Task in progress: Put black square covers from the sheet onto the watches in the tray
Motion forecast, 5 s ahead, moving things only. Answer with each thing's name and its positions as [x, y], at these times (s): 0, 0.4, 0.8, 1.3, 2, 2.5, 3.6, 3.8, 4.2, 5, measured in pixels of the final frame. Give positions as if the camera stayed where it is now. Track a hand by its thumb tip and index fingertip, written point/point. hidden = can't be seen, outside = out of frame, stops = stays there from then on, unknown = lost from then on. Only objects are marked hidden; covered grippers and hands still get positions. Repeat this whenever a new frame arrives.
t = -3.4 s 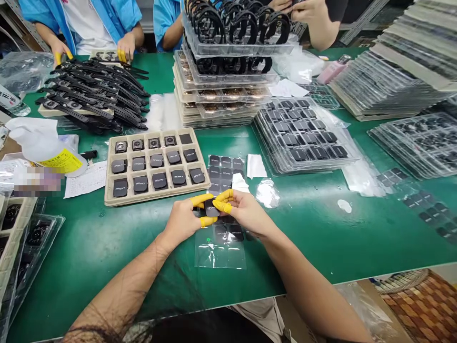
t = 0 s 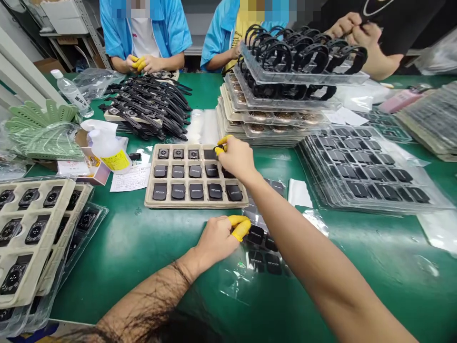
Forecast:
black square watch body: [217, 152] [255, 227] [256, 228] [254, 225] [255, 224] [254, 226] [258, 224] [254, 219] [249, 215] [257, 230]
small white wiping cloth: [287, 209] [287, 209] [287, 209] [287, 209] [271, 212] [253, 221] [276, 199] stops
clear sheet of black covers: [257, 262] [257, 262] [257, 262] [257, 262] [257, 262] [257, 262] [266, 249] [265, 245] [271, 240] [262, 264]
black square cover: hidden hidden hidden hidden hidden hidden [282, 226] [278, 218] [320, 218] [255, 229]
left hand: [248, 227]/[252, 224] [256, 243]/[250, 215] [252, 243]/[247, 215] [256, 238]/[248, 213] [256, 239]/[248, 214] [256, 240]/[250, 215] [256, 234]/[247, 212] [253, 231]/[241, 209] [254, 229]/[240, 205] [252, 242]/[252, 218]
right hand: [221, 153]/[220, 149] [254, 226]/[251, 217] [254, 227]/[252, 225] [321, 215]/[322, 215] [264, 216]/[261, 217] [260, 228]/[254, 230] [279, 225]/[275, 208] [276, 214]/[276, 209] [327, 215]/[317, 217] [259, 229]/[260, 225]

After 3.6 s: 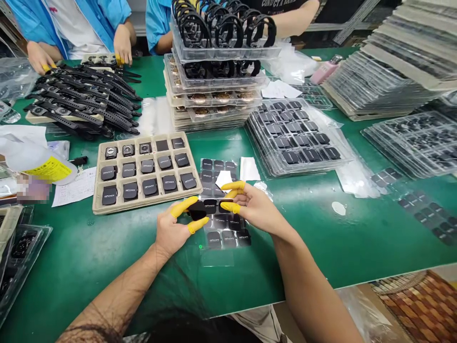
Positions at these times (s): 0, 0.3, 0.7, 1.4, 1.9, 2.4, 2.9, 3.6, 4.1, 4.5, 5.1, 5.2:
black square watch body: [197, 211] [194, 206] [192, 203] [201, 215] [201, 216] [201, 216] [198, 213] hidden hidden [160, 145] stops
black square watch body: [145, 148] [145, 148] [145, 148] [145, 148] [145, 148] [145, 148] [145, 148] [145, 148] [143, 150] [197, 203] [196, 212] [196, 212]
clear sheet of black covers: [218, 229] [217, 225] [216, 221] [213, 244] stops
black square cover: [225, 206] [222, 199] [247, 193] [203, 215] [203, 215] [202, 215] [200, 212] hidden hidden hidden hidden hidden
left hand: [204, 219]/[195, 199] [202, 216]/[191, 197] [203, 214]/[192, 194] [205, 225]/[203, 204] [205, 226]/[204, 203] [209, 228]/[204, 204] [189, 205]/[195, 220] unknown
right hand: [221, 205]/[220, 190] [219, 196]/[222, 191] [248, 190]/[247, 192] [203, 214]/[209, 208] [202, 214]/[208, 208] [201, 212]/[204, 198] [198, 215]/[199, 206] [150, 149]/[150, 145] [132, 151]/[142, 141] [195, 198]/[196, 196] unknown

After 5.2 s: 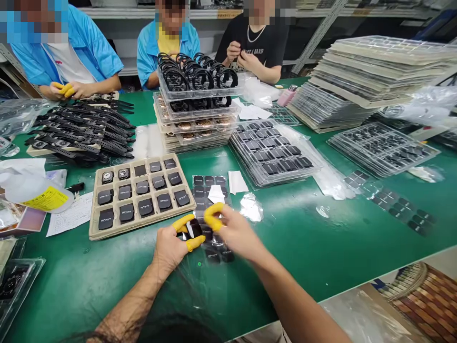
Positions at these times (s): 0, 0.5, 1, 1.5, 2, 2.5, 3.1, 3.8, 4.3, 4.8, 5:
small white wiping cloth: [216, 194] [218, 195] [200, 215] [204, 205] [196, 215] [211, 209] [211, 203] stops
clear sheet of black covers: [216, 255] [216, 255] [216, 255] [216, 255] [216, 255] [216, 255] [216, 248] [217, 266] stops
black square cover: hidden hidden hidden hidden hidden hidden [208, 222] [209, 257] [204, 241] [200, 227] [199, 229]
right hand: [212, 217]/[210, 217] [215, 196]/[213, 193] [199, 218]/[198, 218] [201, 214]/[199, 215] [202, 215]/[202, 216] [208, 217]/[205, 204] [210, 216]/[212, 215] [206, 253]/[211, 253] unknown

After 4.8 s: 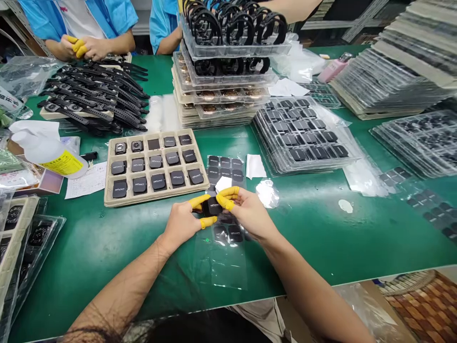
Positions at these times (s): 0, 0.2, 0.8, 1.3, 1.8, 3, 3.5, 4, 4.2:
left hand: [214, 220]/[211, 198] [213, 220]/[211, 197] [212, 220]/[212, 199] [214, 220]/[210, 199] [214, 219]/[211, 198] [213, 218]/[211, 199] [210, 210]/[211, 198] [211, 217]/[208, 195] [212, 217]/[208, 195]

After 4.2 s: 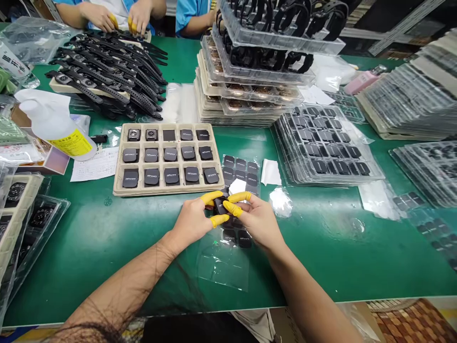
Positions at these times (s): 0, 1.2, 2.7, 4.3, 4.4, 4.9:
black square watch body: [221, 206] [223, 206] [224, 206] hidden hidden [174, 131]
black square watch body: [151, 134] [151, 134] [151, 134] [148, 136] [148, 135] [219, 204]
left hand: [225, 218]/[222, 195] [223, 217]/[224, 195] [223, 217]/[224, 194] [208, 216]/[210, 219] [209, 213]/[215, 215] [215, 215]/[219, 199]
right hand: [225, 205]/[229, 202] [229, 203]/[231, 202] [229, 203]/[230, 199] [144, 135]/[151, 130] [147, 133]/[153, 129] [222, 203]/[224, 200]

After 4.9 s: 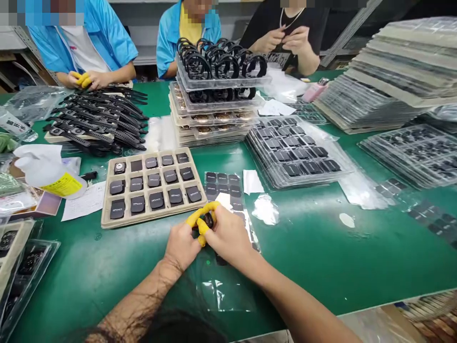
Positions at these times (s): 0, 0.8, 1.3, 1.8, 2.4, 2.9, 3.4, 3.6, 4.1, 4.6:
black square watch body: [205, 222] [206, 223] [208, 229] [205, 223] [206, 226] [204, 223] [204, 225] [204, 223] [211, 231] [211, 230]
small white wiping cloth: [224, 200] [224, 200] [224, 200] [224, 200] [223, 207] [212, 211] [204, 215] [236, 201] stops
clear sheet of black covers: [227, 270] [227, 270] [227, 270] [227, 270] [227, 270] [227, 270] [227, 270] [227, 270] [230, 254] [229, 252]
left hand: [203, 235]/[204, 218] [211, 233]/[203, 205] [215, 238]/[211, 221] [213, 236]/[207, 213] [213, 238]/[207, 215] [213, 235]/[205, 211] [213, 235]/[206, 213] [213, 234]/[204, 213] [216, 240]/[210, 220] [215, 238]/[210, 219]
right hand: [206, 221]/[207, 218] [208, 216]/[201, 214] [220, 222]/[207, 229] [220, 223]/[214, 230] [225, 200]/[222, 201] [219, 212]/[213, 213] [215, 215]/[210, 216] [231, 208]/[224, 198] [221, 221]/[210, 210] [213, 215]/[210, 213]

